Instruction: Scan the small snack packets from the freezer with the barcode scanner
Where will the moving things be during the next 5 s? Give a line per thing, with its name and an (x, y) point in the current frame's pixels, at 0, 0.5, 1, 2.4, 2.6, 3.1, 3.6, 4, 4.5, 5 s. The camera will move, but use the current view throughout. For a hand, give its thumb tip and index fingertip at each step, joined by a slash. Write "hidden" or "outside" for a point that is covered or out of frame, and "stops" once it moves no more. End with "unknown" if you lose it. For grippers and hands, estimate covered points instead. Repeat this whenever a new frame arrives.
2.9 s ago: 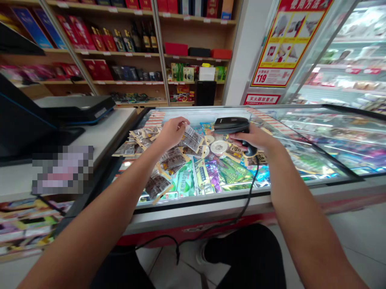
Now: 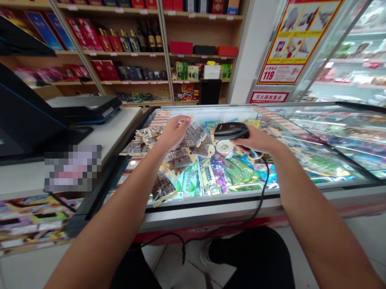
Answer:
black and yellow barcode scanner: (235, 132) (240, 124) (249, 119) (233, 134) (233, 135) (255, 106) (282, 97) (261, 114) (226, 140) (225, 143)
small brown snack packet: (194, 133) (189, 123) (193, 133) hidden hidden hidden hidden hidden hidden hidden
left hand: (189, 119)/(192, 122) (182, 116)/(185, 114) (192, 135)/(186, 140) (183, 125)/(183, 127) (184, 126)/(184, 126) (185, 139)/(188, 135) (238, 153)/(233, 139) (240, 149)/(237, 134) (189, 156)/(199, 138) (187, 157)/(198, 138)
right hand: (231, 144)/(240, 147) (233, 134)/(242, 139) (238, 126)/(244, 129) (226, 148)/(238, 149) (225, 147)/(238, 149) (250, 100)/(250, 108) (293, 91)/(270, 99) (267, 113)/(251, 122) (228, 153)/(235, 152) (225, 157)/(223, 151)

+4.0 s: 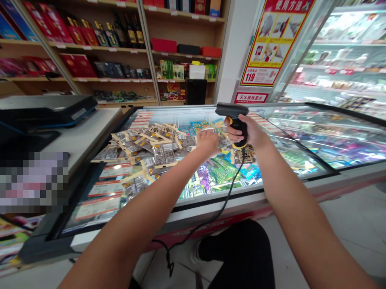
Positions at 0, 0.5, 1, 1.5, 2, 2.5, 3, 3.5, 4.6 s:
black and yellow barcode scanner: (236, 117) (204, 143) (203, 146) (207, 131) (222, 119) (262, 99) (245, 119) (209, 155) hidden
small brown snack packet: hidden (177, 150) (177, 150) (147, 126) (142, 135) stops
small brown snack packet: hidden hidden hidden hidden hidden hidden (207, 150) (181, 158) (185, 158)
left hand: (221, 150)/(218, 136) (169, 161)/(180, 141) (168, 161)/(179, 141) (151, 131)/(147, 123) (154, 136)/(142, 124) (240, 169)/(242, 156) (201, 143)/(198, 153) (181, 147)/(173, 158) (184, 150)/(181, 161)
right hand: (240, 117)/(228, 125) (205, 156)/(213, 155) (203, 161)/(203, 154) (205, 141)/(206, 143) (221, 122)/(216, 129) (284, 98)/(265, 113) (257, 120)/(242, 132) (215, 170)/(219, 164) unknown

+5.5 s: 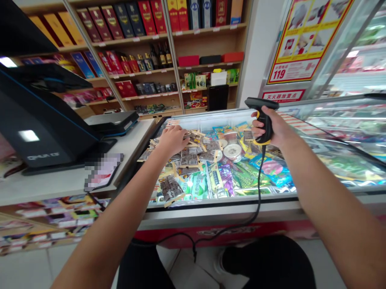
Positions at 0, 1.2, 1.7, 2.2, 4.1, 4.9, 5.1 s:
black and yellow barcode scanner: (264, 113) (293, 99) (241, 142) (240, 131) (288, 125) (285, 125) (304, 126)
small brown snack packet: hidden (263, 163) (210, 147) (200, 140) hidden hidden hidden
small brown snack packet: hidden (277, 179) (277, 179) (277, 179) (277, 179) (277, 179) (250, 170)
left hand: (188, 138)/(186, 134) (258, 172)/(258, 160) (206, 154)/(208, 139) (199, 148)/(197, 136) (267, 140)/(255, 130) (250, 163)/(243, 154) (253, 175)/(246, 162)
right hand: (261, 107)/(255, 116) (305, 94)/(284, 101) (247, 154)/(250, 154) (239, 143)/(239, 144) (292, 117)/(277, 126) (286, 117)/(271, 124) (298, 119)/(294, 127)

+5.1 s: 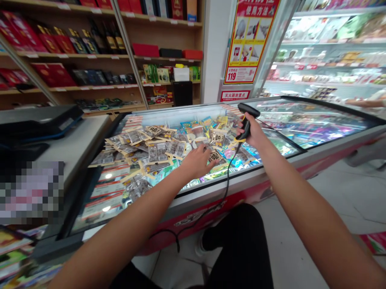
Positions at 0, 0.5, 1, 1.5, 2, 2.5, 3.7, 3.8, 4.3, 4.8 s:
black and yellow barcode scanner: (247, 117) (229, 143) (228, 137) (228, 139) (213, 141) (241, 121) (250, 124) (249, 123) (245, 124) (237, 132)
small brown snack packet: (215, 158) (215, 154) (210, 155) (196, 145) (197, 145) (180, 141) hidden hidden hidden hidden
small brown snack packet: (218, 138) (218, 138) (218, 138) (218, 138) (218, 138) (218, 138) (218, 138) (218, 138) (221, 138) (201, 130)
left hand: (216, 160)/(211, 151) (221, 163)/(210, 146) (213, 162)/(207, 148) (190, 134)/(191, 143) (186, 135)/(192, 139) (171, 130)/(173, 131) (204, 150)/(198, 143) (213, 151)/(206, 140) (216, 138)/(213, 134) (202, 133)/(204, 128)
right hand: (243, 112)/(241, 119) (221, 145)/(230, 152) (223, 134)/(224, 141) (223, 138)/(225, 145) (207, 147)/(216, 152) (244, 117)/(238, 121) (252, 118)/(249, 122) (252, 119)/(249, 122) (246, 121)/(241, 125) (236, 131)/(234, 138)

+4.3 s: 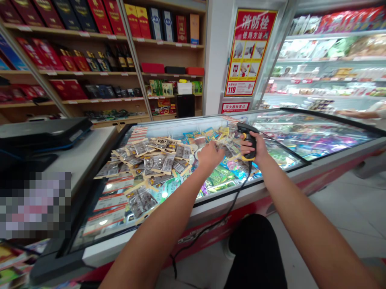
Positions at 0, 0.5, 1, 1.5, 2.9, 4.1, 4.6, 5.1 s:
black and yellow barcode scanner: (249, 136) (241, 144) (240, 145) (241, 144) (238, 144) (265, 150) (267, 156) (268, 155)
small brown snack packet: (224, 149) (205, 142) (207, 142) (208, 144) hidden hidden hidden hidden
left hand: (220, 150)/(217, 146) (206, 145)/(208, 140) (209, 146)/(210, 142) (204, 143)/(205, 129) (221, 158)/(210, 145) (249, 177)/(251, 165) (247, 179)/(241, 158) (246, 178)/(241, 159)
right hand: (249, 134)/(245, 137) (239, 143)/(238, 151) (238, 144)/(239, 152) (239, 143)/(237, 150) (234, 139)/(232, 146) (258, 145)/(258, 152) (258, 151)/(262, 161) (261, 150)/(264, 161)

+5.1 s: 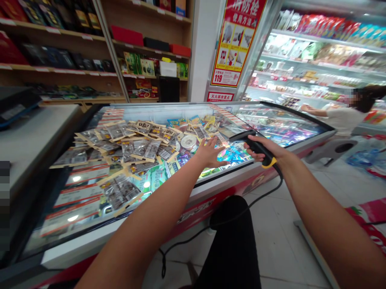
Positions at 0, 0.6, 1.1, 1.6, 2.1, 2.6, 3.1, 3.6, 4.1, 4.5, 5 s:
black and yellow barcode scanner: (252, 142) (236, 137) (216, 129) (229, 130) (228, 139) (243, 132) (217, 135) (190, 131) (187, 123) (201, 124) (198, 129)
small brown snack packet: (120, 191) (120, 191) (120, 191) (120, 191) (120, 191) (120, 191) (120, 191) (120, 191) (120, 191) (122, 195) (115, 175)
left hand: (230, 164)/(225, 147) (207, 139)/(198, 127) (201, 141)/(198, 137) (196, 124)/(197, 127) (196, 129)/(196, 131) (200, 140)/(200, 139) (203, 147)/(200, 142) (182, 156)/(181, 146) (129, 138)/(118, 128) (118, 193)/(135, 140) (109, 179)/(117, 138)
right hand: (246, 137)/(247, 147) (230, 134)/(229, 139) (213, 123)/(212, 128) (226, 129)/(225, 137) (227, 143)/(228, 151) (238, 125)/(236, 134) (210, 131)/(211, 137) (183, 126)/(184, 131) (180, 119)/(180, 127) (193, 121)/(195, 125) (190, 127)/(200, 130)

